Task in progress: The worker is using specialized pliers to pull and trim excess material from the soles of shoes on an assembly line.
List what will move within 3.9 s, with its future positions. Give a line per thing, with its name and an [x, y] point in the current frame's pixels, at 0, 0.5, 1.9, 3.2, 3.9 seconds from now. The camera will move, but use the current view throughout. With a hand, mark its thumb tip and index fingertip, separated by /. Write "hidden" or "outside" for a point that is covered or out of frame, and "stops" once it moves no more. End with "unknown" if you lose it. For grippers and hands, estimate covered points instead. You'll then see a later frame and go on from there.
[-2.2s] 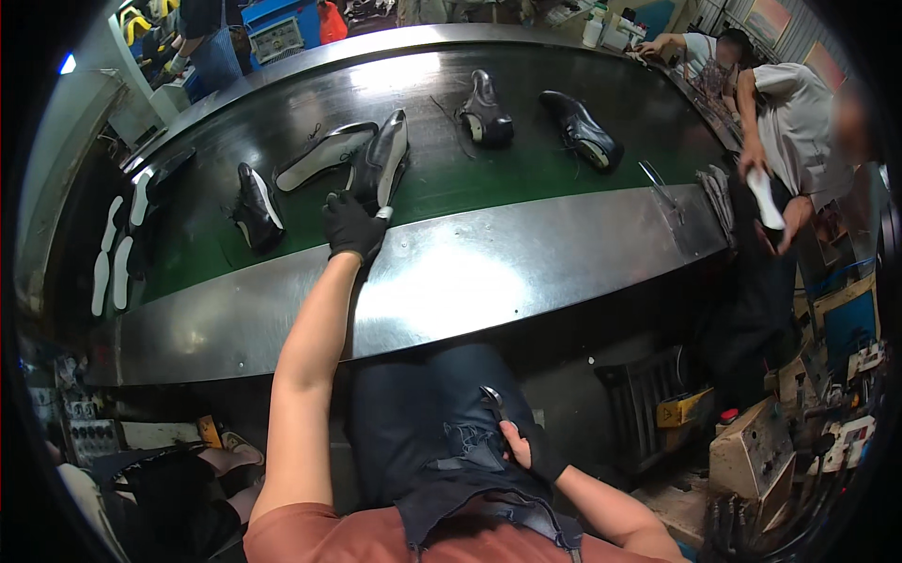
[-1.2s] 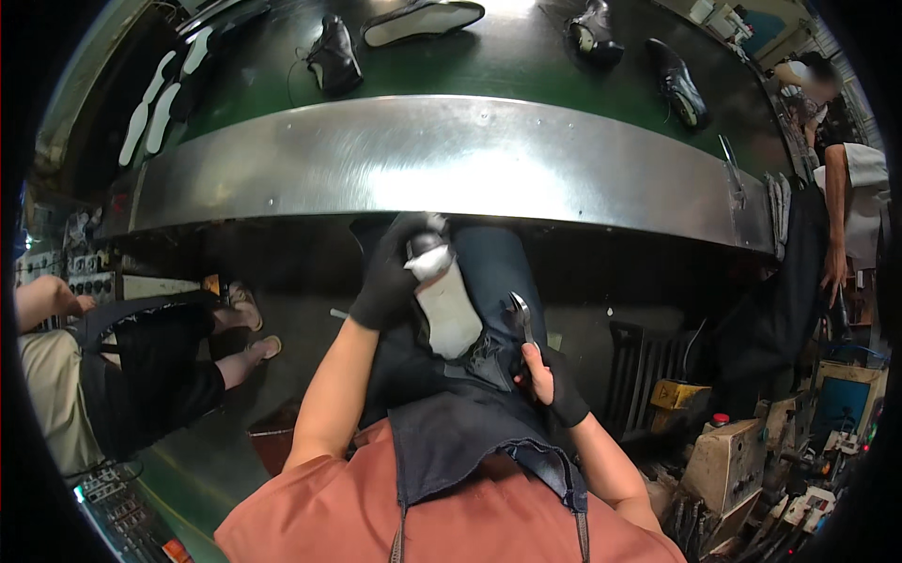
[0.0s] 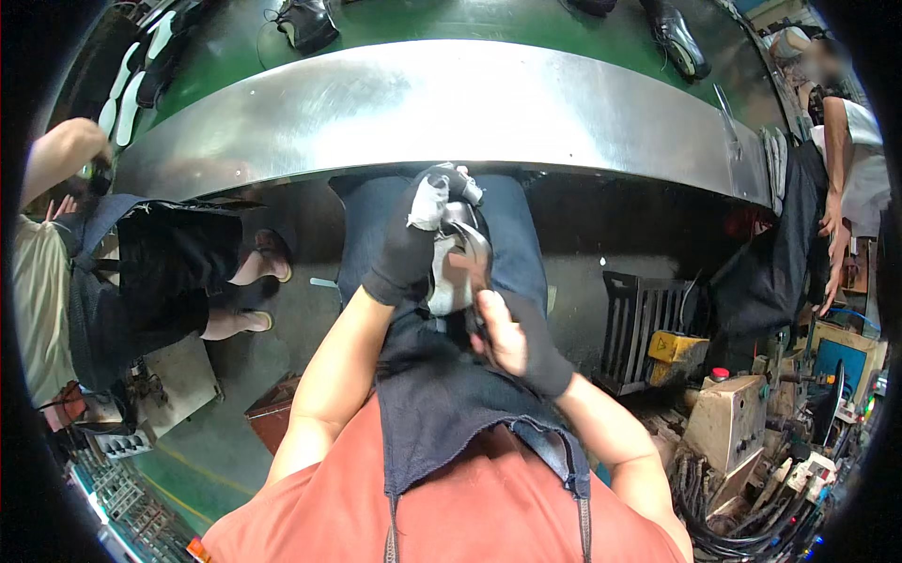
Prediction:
metal lasting pliers: [474, 267] hidden [494, 221] [523, 238] [492, 306]
black leather shoe with white insole: [452, 265] [442, 344] [469, 257] [472, 259] [478, 249]
left hand: [436, 183]/[469, 192] [391, 281]/[460, 256] [457, 261]/[427, 220] [473, 237]/[434, 199] [471, 315]/[424, 275]
right hand: [475, 295]/[468, 326] [469, 404]/[479, 382] [503, 223]/[495, 260] [547, 259]/[579, 257] [512, 319]/[518, 333]

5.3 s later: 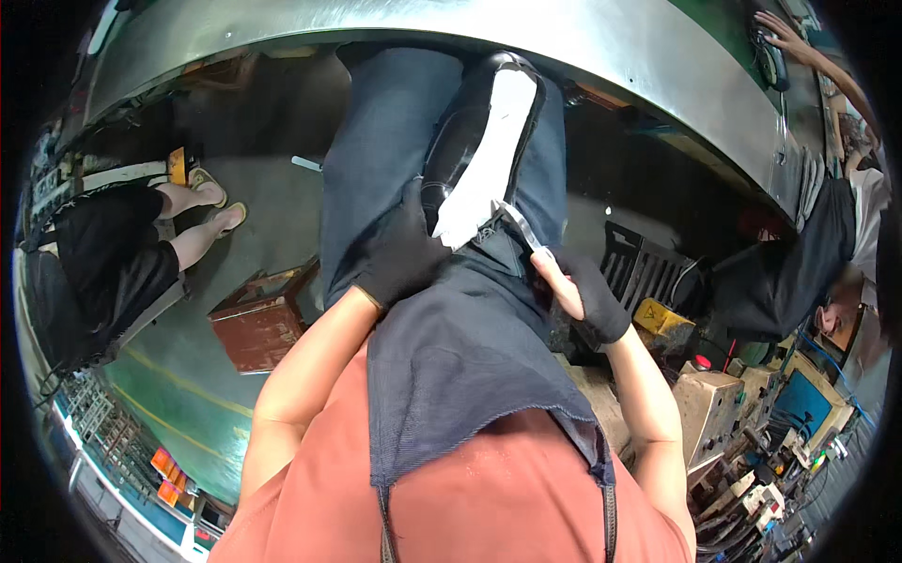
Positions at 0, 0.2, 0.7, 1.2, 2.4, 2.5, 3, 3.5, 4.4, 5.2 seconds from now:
metal lasting pliers: [519, 227] [492, 228] [498, 231] [511, 214] [470, 248] [450, 274] [544, 236] [528, 213] [475, 286] [497, 223]
black leather shoe with white insole: [485, 148] [495, 149] [497, 151] [484, 156] [502, 155] [495, 160] [488, 212] [499, 207] [478, 195] [508, 161]
left hand: [458, 236]/[416, 178] [465, 233]/[427, 178] [473, 192]/[461, 175] [442, 211]/[457, 192] [465, 240]/[436, 176] [458, 254]/[423, 188] [463, 264]/[426, 181] [489, 206]/[481, 149] [444, 297]/[418, 237] [478, 239]/[444, 176]
right hand: [535, 255]/[538, 264] [511, 251]/[521, 267] [522, 256]/[531, 261] [519, 234]/[525, 250] [489, 276]/[511, 260] [479, 307]/[507, 282] [562, 270]/[567, 283] [542, 241]/[560, 236] [498, 319]/[502, 297] [526, 250]/[549, 250]

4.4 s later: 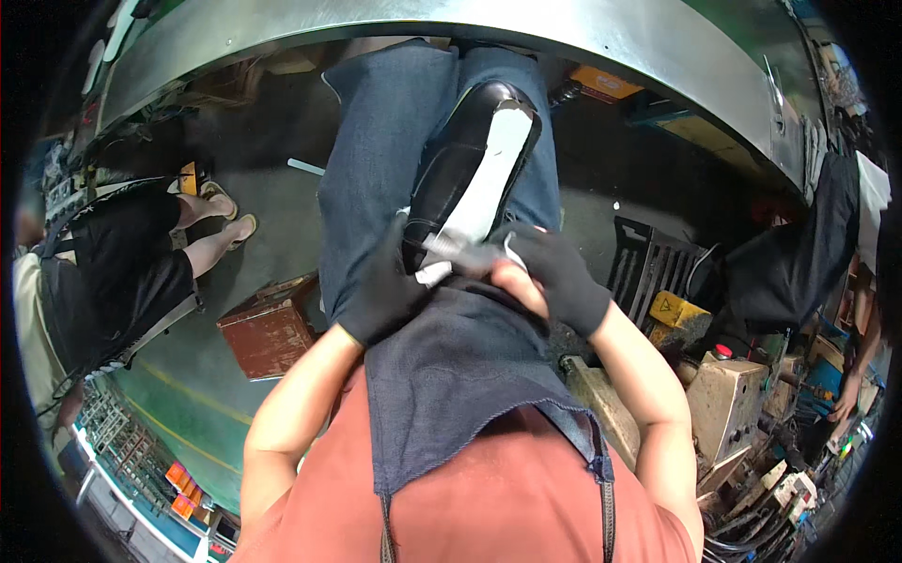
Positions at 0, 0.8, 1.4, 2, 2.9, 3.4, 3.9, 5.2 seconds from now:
metal lasting pliers: [468, 255] [487, 193] [502, 175] [439, 240] [531, 186] [514, 175] [527, 170] [515, 131]
black leather shoe with white insole: [472, 176] [501, 142] [484, 120] [470, 136] [488, 141] [481, 146] [490, 147] [491, 160]
left hand: [443, 278]/[416, 221] [474, 218]/[437, 159] [447, 154]/[423, 116] [417, 147]/[427, 125] [476, 144]/[451, 99] [453, 167]/[444, 115] [474, 131]/[463, 98] [494, 157]/[483, 119]
right hand: [492, 286]/[498, 268] [518, 216]/[544, 219] [530, 195]/[562, 199] [475, 243]/[498, 226] [553, 213]/[579, 211] [534, 198]/[551, 209] [546, 192]/[563, 200] [526, 167]/[531, 178]

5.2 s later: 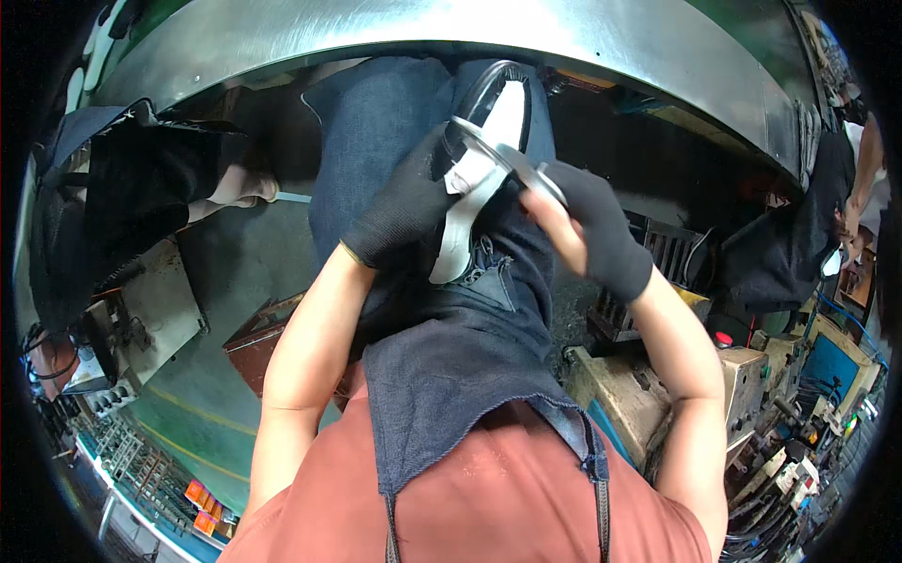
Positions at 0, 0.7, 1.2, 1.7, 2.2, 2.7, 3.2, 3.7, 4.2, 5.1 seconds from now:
metal lasting pliers: [505, 156] [529, 217] [548, 174] [518, 169] [512, 141] [524, 135] [547, 230] [452, 202] [448, 178] hidden
black leather shoe with white insole: [479, 169] [522, 13] outside stops
black leather shoe with white insole: hidden outside outside outside outside outside [375, 199] [407, 194] [399, 187] [364, 270]
left hand: [484, 183]/[468, 136] outside outside outside outside outside [383, 156]/[382, 103] [391, 59]/[446, 86] [396, 63]/[439, 80] [306, 209]/[404, 168]
right hand: [519, 199]/[524, 204] [537, 232]/[510, 250] [548, 189]/[548, 165] [519, 193]/[510, 203] [516, 167]/[508, 170] [520, 159]/[520, 146] [539, 260]/[502, 282] [481, 223]/[430, 219] [473, 206]/[423, 224] [444, 345]/[453, 314]

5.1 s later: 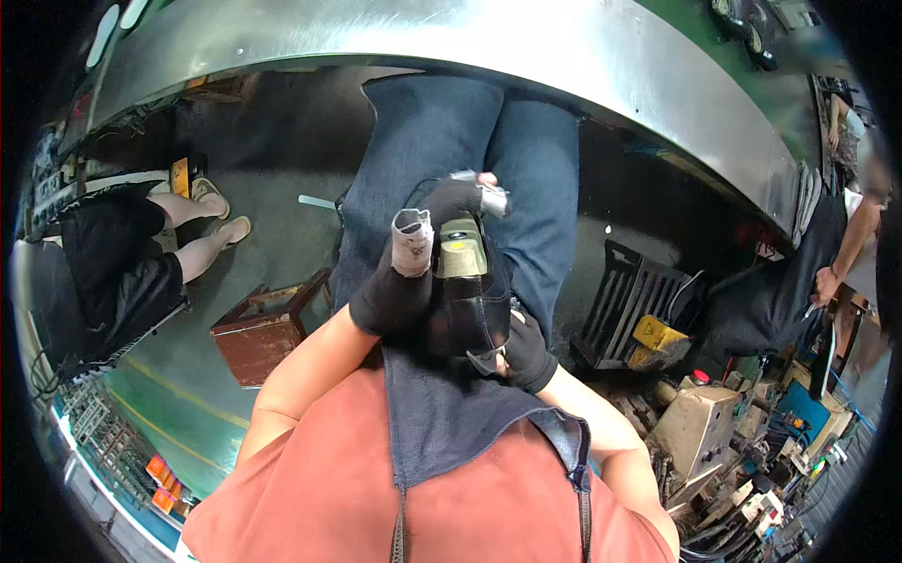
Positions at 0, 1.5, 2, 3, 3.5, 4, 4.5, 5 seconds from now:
metal lasting pliers: hidden [563, 278] [527, 258] [517, 286] [533, 269] [548, 283] [535, 283] [495, 279]
black leather shoe with white insole: [464, 289] [554, 215] [519, 219] [515, 217] [512, 221] [518, 219] [507, 231] [504, 242]
left hand: [419, 223]/[491, 199] [525, 231]/[511, 181] [490, 274]/[469, 213] [501, 250]/[481, 230] [489, 290]/[475, 239] [500, 270]/[463, 228] [469, 288]/[467, 242] [481, 306]/[447, 235]
right hand: [474, 358]/[485, 330] [588, 282]/[586, 308] [555, 284]/[560, 285] [537, 309]/[547, 304] [536, 291]/[540, 296] [562, 312]/[571, 323] [538, 312]/[544, 323] [513, 327]/[527, 318]

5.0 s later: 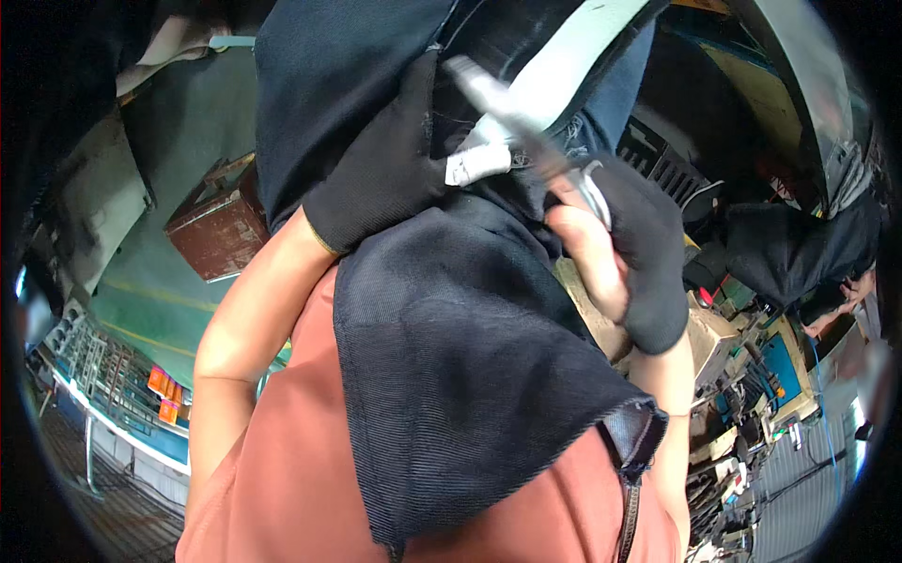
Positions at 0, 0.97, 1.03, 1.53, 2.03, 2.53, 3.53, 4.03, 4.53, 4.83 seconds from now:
metal lasting pliers: [519, 127] [581, 123] [577, 106] [553, 67] [467, 229] [571, 20] [622, 45] outside [625, 45] [579, 55]
black leather shoe with white insole: [536, 70] [536, 2] [541, 12] outside outside outside [563, 9] [560, 16] [559, 11] [547, 12]
left hand: [484, 166]/[436, 58] [523, 89]/outside [508, 113]/[465, 6] [473, 17]/[497, 19] [480, 41]/outside [536, 4]/outside outside [559, 31]/outside [566, 91]/outside [547, 94]/outside
right hand: [545, 215]/[564, 200] [599, 185]/[589, 195] [600, 166]/[592, 181] [590, 100]/[634, 87] [529, 182]/[558, 145] [603, 67]/[626, 98] [644, 102]/[633, 132] [726, 136]/[698, 104] [648, 107]/[656, 116] [603, 117]/[629, 122]

